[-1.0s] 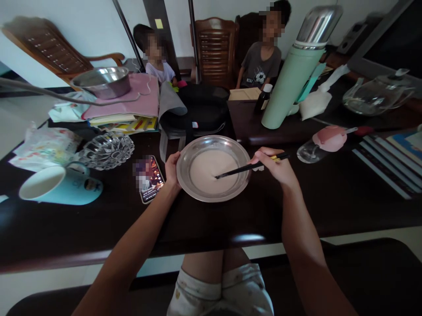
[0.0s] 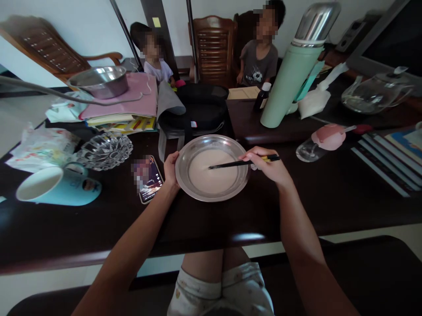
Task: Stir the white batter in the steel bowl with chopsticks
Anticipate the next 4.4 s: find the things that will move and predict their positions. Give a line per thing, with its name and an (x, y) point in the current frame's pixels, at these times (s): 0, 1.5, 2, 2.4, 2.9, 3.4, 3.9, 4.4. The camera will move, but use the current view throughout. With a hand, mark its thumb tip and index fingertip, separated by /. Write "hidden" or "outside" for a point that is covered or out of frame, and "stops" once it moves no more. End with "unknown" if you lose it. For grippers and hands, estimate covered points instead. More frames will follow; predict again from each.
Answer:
pair of black chopsticks: (245, 162) (241, 164) (250, 161) (250, 163) (250, 167) (245, 169) (243, 169) (237, 167)
left hand: (180, 150)/(183, 153) (178, 153)/(182, 151) (179, 152)/(182, 152) (179, 152)/(183, 152) (180, 151)/(183, 153) (181, 151)/(183, 153) (180, 150)/(185, 149) (171, 151)/(182, 145)
right hand: (246, 154)/(244, 163) (245, 156)/(241, 166) (249, 151)/(243, 162) (249, 151)/(244, 162) (249, 152)/(244, 164) (245, 156)/(241, 168) (244, 155)/(241, 167) (236, 159)/(233, 169)

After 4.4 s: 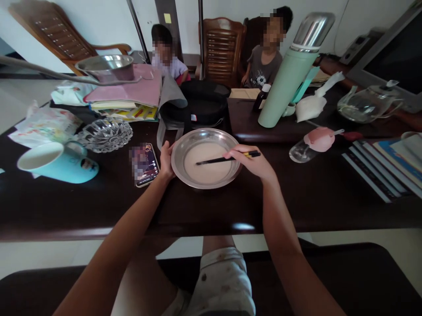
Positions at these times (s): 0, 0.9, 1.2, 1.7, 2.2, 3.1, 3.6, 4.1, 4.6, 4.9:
pair of black chopsticks: (229, 158) (242, 155) (238, 149) (239, 152) (237, 155) (246, 149) (250, 153) (240, 159) (235, 157) (244, 157)
left hand: (169, 140)/(180, 136) (170, 139)/(181, 143) (170, 141)/(183, 143) (170, 141)/(183, 141) (172, 140)/(186, 141) (172, 141)/(186, 143) stops
right hand: (228, 149)/(226, 160) (239, 141)/(236, 155) (241, 139)/(237, 150) (252, 139)/(247, 153) (242, 151)/(252, 145) (258, 136)/(254, 139) (263, 134)/(256, 144) (254, 139)/(246, 148) (247, 143)/(241, 152) (257, 139)/(248, 147)

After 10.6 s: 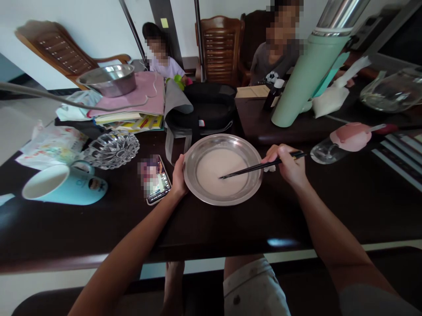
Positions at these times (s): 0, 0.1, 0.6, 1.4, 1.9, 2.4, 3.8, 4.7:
right hand: (278, 147)/(268, 162) (271, 150)/(263, 163) (275, 148)/(265, 162) (277, 146)/(267, 161) (280, 147)/(270, 164) (274, 150)/(265, 163) (277, 149)/(268, 164) (270, 153)/(261, 165)

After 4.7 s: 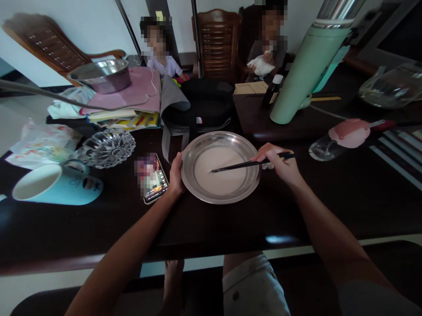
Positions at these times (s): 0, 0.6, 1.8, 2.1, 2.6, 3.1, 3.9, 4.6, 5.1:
pair of black chopsticks: (253, 163) (258, 159) (260, 164) (262, 158) (265, 159) (266, 160) (257, 159) (260, 165) (257, 166)
right hand: (268, 150)/(259, 162) (271, 145)/(261, 159) (273, 146)/(261, 160) (275, 143)/(262, 151) (278, 141)/(266, 153) (278, 142)/(265, 155) (267, 148)/(258, 159) (273, 146)/(261, 161) (271, 148)/(259, 160)

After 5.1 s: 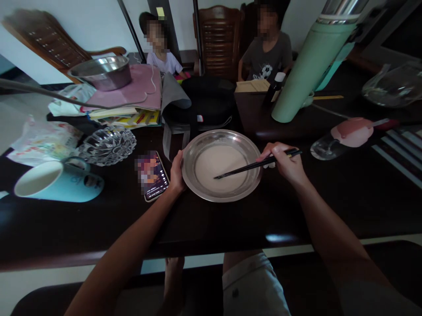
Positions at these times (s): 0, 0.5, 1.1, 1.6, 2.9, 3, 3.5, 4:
pair of black chopsticks: (258, 164) (256, 164) (259, 158) (264, 158) (269, 159) (266, 165) (257, 165) (258, 161)
right hand: (272, 146)/(260, 159) (271, 147)/(260, 158) (272, 145)/(261, 157) (276, 141)/(265, 154) (282, 140)/(269, 153) (280, 142)/(268, 155) (271, 147)/(262, 159) (271, 147)/(262, 158)

